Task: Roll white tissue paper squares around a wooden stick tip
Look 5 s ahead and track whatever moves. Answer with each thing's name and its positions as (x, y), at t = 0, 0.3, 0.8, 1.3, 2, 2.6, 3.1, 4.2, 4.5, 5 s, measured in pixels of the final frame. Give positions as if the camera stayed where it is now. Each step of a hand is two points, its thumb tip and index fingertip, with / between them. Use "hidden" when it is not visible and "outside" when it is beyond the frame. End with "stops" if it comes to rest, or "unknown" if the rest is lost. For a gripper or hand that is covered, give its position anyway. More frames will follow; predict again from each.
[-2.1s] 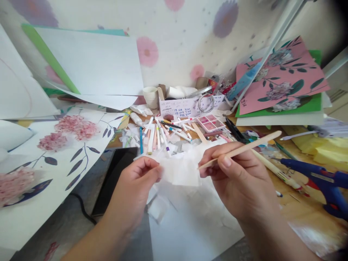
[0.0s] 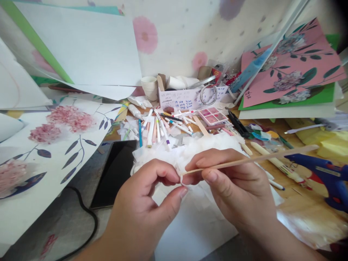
flat wooden stick: (250, 160) (254, 163) (261, 187) (261, 180) (272, 141) (242, 152) (242, 156) (255, 137) (248, 141) (249, 141)
white tissue paper square: (182, 178) (182, 182) (177, 186) (179, 184) (174, 169) (177, 172) (177, 173) hidden hidden hidden
left hand: (181, 185)/(177, 186) (181, 184)/(178, 186) (176, 174)/(174, 184) (179, 176)/(175, 186) (167, 165)/(165, 166) (176, 172)/(168, 166) (174, 168)/(167, 162) (171, 196)/(170, 181) (166, 192)/(173, 197) (160, 161)/(167, 159)
right hand: (203, 176)/(199, 167) (202, 178)/(198, 170) (193, 188)/(187, 183) (195, 183)/(190, 178) (238, 152)/(236, 152) (214, 170)/(209, 166) (206, 175)/(203, 170) (214, 150)/(214, 150) (209, 154)/(208, 155) (209, 155)/(207, 157)

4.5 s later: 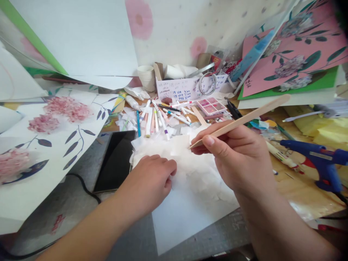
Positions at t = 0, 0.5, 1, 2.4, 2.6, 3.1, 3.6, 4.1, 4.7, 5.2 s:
flat wooden stick: (240, 122) (241, 122) (223, 132) (240, 139) (241, 140) (243, 139) (248, 149) (236, 132) (243, 131) (237, 140)
layered white tissue square: hidden (163, 156) (173, 158) (175, 165) (175, 165) (174, 163) (173, 162) (170, 152) (165, 156) (170, 163)
left hand: (164, 178)/(171, 182) (157, 148)/(164, 147) (177, 158)/(171, 142) (172, 158)/(174, 165) (174, 159)/(172, 169) (171, 158)/(172, 167) (172, 156)/(171, 165) (165, 153)/(162, 161) (167, 150)/(161, 163) (170, 155)/(169, 164)
right hand: (203, 137)/(202, 138) (203, 138)/(201, 139) (197, 148)/(194, 149) (196, 163)/(193, 155) (197, 162)/(193, 155) (196, 162)/(191, 156) (191, 163)/(186, 160) (195, 145)/(191, 148) (197, 144)/(194, 143) (192, 159)/(189, 154)

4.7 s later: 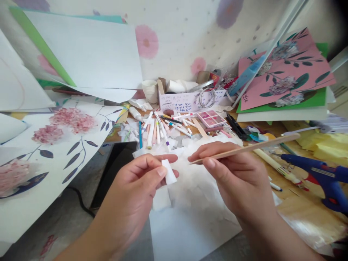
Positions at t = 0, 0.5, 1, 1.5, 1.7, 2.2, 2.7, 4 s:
flat wooden stick: (245, 149) (240, 160) (240, 161) (242, 167) (242, 167) (242, 167) (243, 167) (244, 169)
layered white tissue square: (169, 172) (173, 178) (174, 180) (174, 181) (174, 181) (173, 182) (174, 182) (175, 184)
left hand: (170, 165)/(164, 179) (172, 170)/(171, 180) (173, 173)/(171, 181) (173, 174)/(172, 180) (173, 175)/(172, 180) (173, 174)/(171, 182) (174, 173)/(172, 182) (176, 173)/(172, 184)
right hand: (200, 160)/(198, 159) (196, 177)/(193, 173) (196, 177)/(192, 173) (192, 181)/(188, 180) (192, 181)/(188, 180) (192, 182)/(189, 179) (194, 181)/(191, 180) (192, 183)/(189, 182)

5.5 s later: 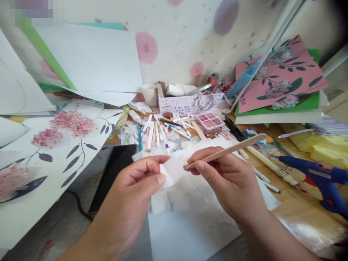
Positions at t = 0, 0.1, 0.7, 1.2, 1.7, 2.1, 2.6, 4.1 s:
flat wooden stick: (226, 152) (222, 150) (212, 155) (214, 145) (218, 155) (220, 156) (232, 164) (250, 171)
layered white tissue square: (167, 175) (166, 175) (174, 179) (166, 175) (172, 176) (173, 180) (175, 179) (171, 183)
left hand: (166, 174)/(161, 183) (165, 175)/(159, 184) (172, 181)/(166, 193) (163, 177)/(154, 185) (173, 177)/(164, 188) (174, 174)/(169, 187) (173, 171)/(172, 186) (177, 180)/(168, 172)
right hand: (195, 162)/(192, 166) (194, 161)/(191, 165) (189, 168)/(189, 170) (193, 158)/(191, 162) (200, 170)/(198, 171) (197, 173)/(195, 173) (192, 181)/(189, 179) (206, 184)/(204, 178)

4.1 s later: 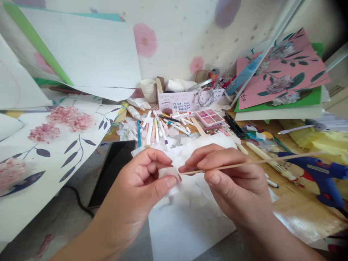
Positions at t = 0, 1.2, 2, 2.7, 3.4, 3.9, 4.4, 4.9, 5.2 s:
flat wooden stick: (250, 163) (246, 161) (249, 163) (254, 195) (254, 203) (255, 179) (240, 157) (243, 160) (253, 168)
layered white tissue square: (170, 178) (171, 179) (175, 178) (176, 171) (175, 176) (181, 175) (179, 177) (178, 175) (181, 178)
left hand: (176, 175)/(167, 166) (178, 176)/(170, 171) (173, 174)/(166, 166) (176, 176)/(174, 182) (172, 173)/(177, 174) (173, 170)/(178, 175) (173, 172)/(176, 175) (176, 172)/(170, 178) (179, 176)/(173, 182)
right hand: (205, 177)/(203, 171) (198, 177)/(196, 172) (198, 175)/(196, 171) (189, 184)/(182, 180) (189, 185)/(180, 181) (193, 179)/(187, 175) (203, 172)/(201, 167) (202, 175)/(201, 168) (198, 179)/(197, 174)

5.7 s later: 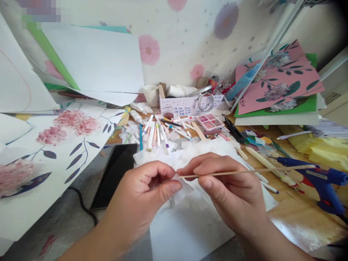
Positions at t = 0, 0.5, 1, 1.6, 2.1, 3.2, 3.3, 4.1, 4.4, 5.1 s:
flat wooden stick: (247, 171) (245, 170) (242, 170) (243, 167) (234, 169) (247, 146) (250, 147) (209, 194) (270, 200) (267, 231)
layered white tissue square: (183, 183) (183, 183) (183, 184) (179, 180) (177, 177) hidden hidden hidden hidden hidden
thick stack of white tissue squares: hidden hidden hidden hidden hidden (161, 204) (161, 204) (164, 200) (185, 213) (212, 222)
left hand: (180, 180)/(175, 185) (179, 181)/(175, 188) (178, 180)/(175, 187) (170, 179)/(164, 180) (174, 174)/(171, 188) (177, 174)/(180, 170) (174, 172)/(178, 165) (159, 202)/(159, 207) (188, 211)/(182, 216) (203, 209)/(196, 222)
right hand: (197, 180)/(195, 177) (198, 179)/(195, 177) (195, 182)/(194, 181) (197, 177)/(196, 177) (193, 175)/(191, 173) (228, 148)/(226, 139) (231, 147)/(229, 137) (199, 194)/(196, 202) (240, 197)/(235, 198) (223, 242)/(231, 221)

